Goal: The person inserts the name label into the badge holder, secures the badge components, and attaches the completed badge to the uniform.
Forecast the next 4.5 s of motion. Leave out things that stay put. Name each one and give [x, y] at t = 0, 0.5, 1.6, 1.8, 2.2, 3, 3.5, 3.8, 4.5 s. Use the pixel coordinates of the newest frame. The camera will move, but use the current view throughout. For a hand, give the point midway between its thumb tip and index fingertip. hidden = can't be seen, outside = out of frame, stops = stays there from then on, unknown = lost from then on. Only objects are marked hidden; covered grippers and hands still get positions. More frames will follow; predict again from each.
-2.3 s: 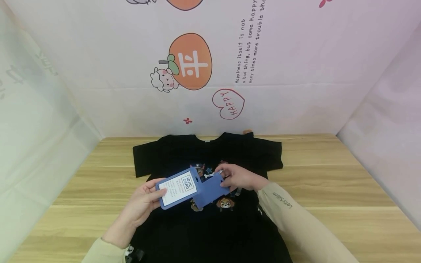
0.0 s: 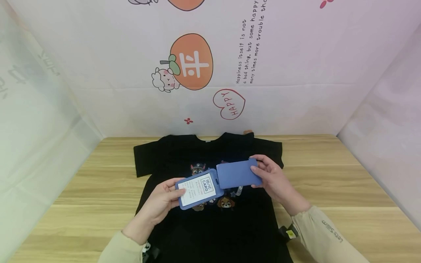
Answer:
blue badge holder frame: [199, 189] [204, 191] [206, 191] [205, 191] [206, 193] stops
blue badge back cover: [239, 175] [236, 177] [239, 179] [238, 180] [237, 182] [236, 184] [235, 184] [234, 184] [229, 187]
left hand: [191, 185] [195, 185] [198, 186] stops
right hand: [255, 163] [251, 164] [253, 166] [253, 167] [252, 168] [251, 170] [249, 171] [249, 170] [242, 175]

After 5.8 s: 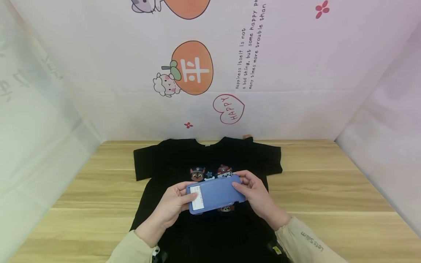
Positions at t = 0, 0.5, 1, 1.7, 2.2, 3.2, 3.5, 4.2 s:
blue badge back cover: [222, 193] [220, 194] [220, 195] [219, 196] [217, 196] [215, 198] stops

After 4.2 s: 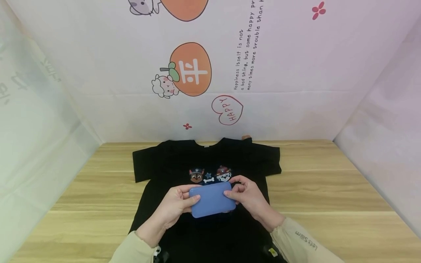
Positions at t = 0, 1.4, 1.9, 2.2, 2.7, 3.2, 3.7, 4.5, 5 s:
blue badge holder frame: [212, 199] [203, 198] [200, 197] [200, 198] [201, 199] [203, 200] stops
blue badge back cover: [212, 199] [203, 198] [200, 198] [200, 198] [201, 200] [203, 200] stops
left hand: [206, 191] [195, 190] [192, 190] [193, 191] [194, 192] [195, 192] stops
right hand: [231, 187] [248, 173] [247, 177] [246, 178] [243, 182] stops

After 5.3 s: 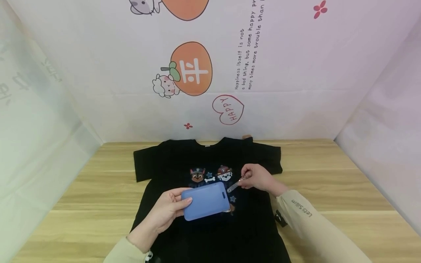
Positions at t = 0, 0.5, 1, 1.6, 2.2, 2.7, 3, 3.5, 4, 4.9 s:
blue badge holder frame: [205, 201] [205, 200] [203, 197] [205, 197] [206, 197] [207, 197] [207, 198] [208, 199] [207, 200] [214, 207]
blue badge back cover: [205, 202] [205, 200] [203, 197] [205, 197] [206, 198] [207, 198] [207, 198] [208, 199] [207, 201] [214, 208]
metal badge clip with clear strap: [237, 183] [235, 178] [236, 183] [236, 184] [237, 187] [235, 190] [235, 190] [234, 191] [231, 190] [223, 194]
right hand: [244, 180] [242, 176] [243, 180] [244, 183] [243, 185] [241, 187] [240, 187] [239, 188] [236, 188] [229, 190]

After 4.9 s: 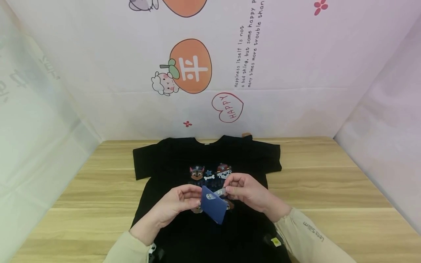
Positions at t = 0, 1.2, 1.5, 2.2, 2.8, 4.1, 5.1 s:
blue badge holder frame: [214, 205] [215, 207] [215, 208] [210, 216] [208, 224] [203, 226] [213, 229]
blue badge back cover: [214, 206] [215, 207] [215, 208] [210, 217] [208, 225] [203, 227] [213, 230]
left hand: [206, 197] [219, 193] [219, 194] [224, 199] [225, 202] [224, 207] [227, 203]
right hand: [229, 188] [228, 188] [227, 188] [225, 188] [226, 189] [226, 191] [238, 184]

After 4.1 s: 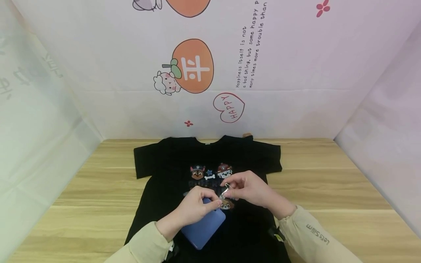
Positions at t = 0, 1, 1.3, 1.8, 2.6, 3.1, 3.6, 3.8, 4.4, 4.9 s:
blue badge holder frame: [203, 225] [214, 228] [214, 232] [218, 225] [225, 222] [225, 221] [228, 222] stops
blue badge back cover: [203, 226] [214, 229] [214, 233] hidden hidden hidden hidden hidden hidden hidden
left hand: [224, 207] [228, 203] [229, 205] [234, 202] [239, 204] [238, 201] [234, 188] [234, 184] stops
right hand: [227, 191] [239, 183] [237, 194] [235, 197] [236, 188] [242, 185] [243, 185] [243, 184] [239, 184] [238, 185]

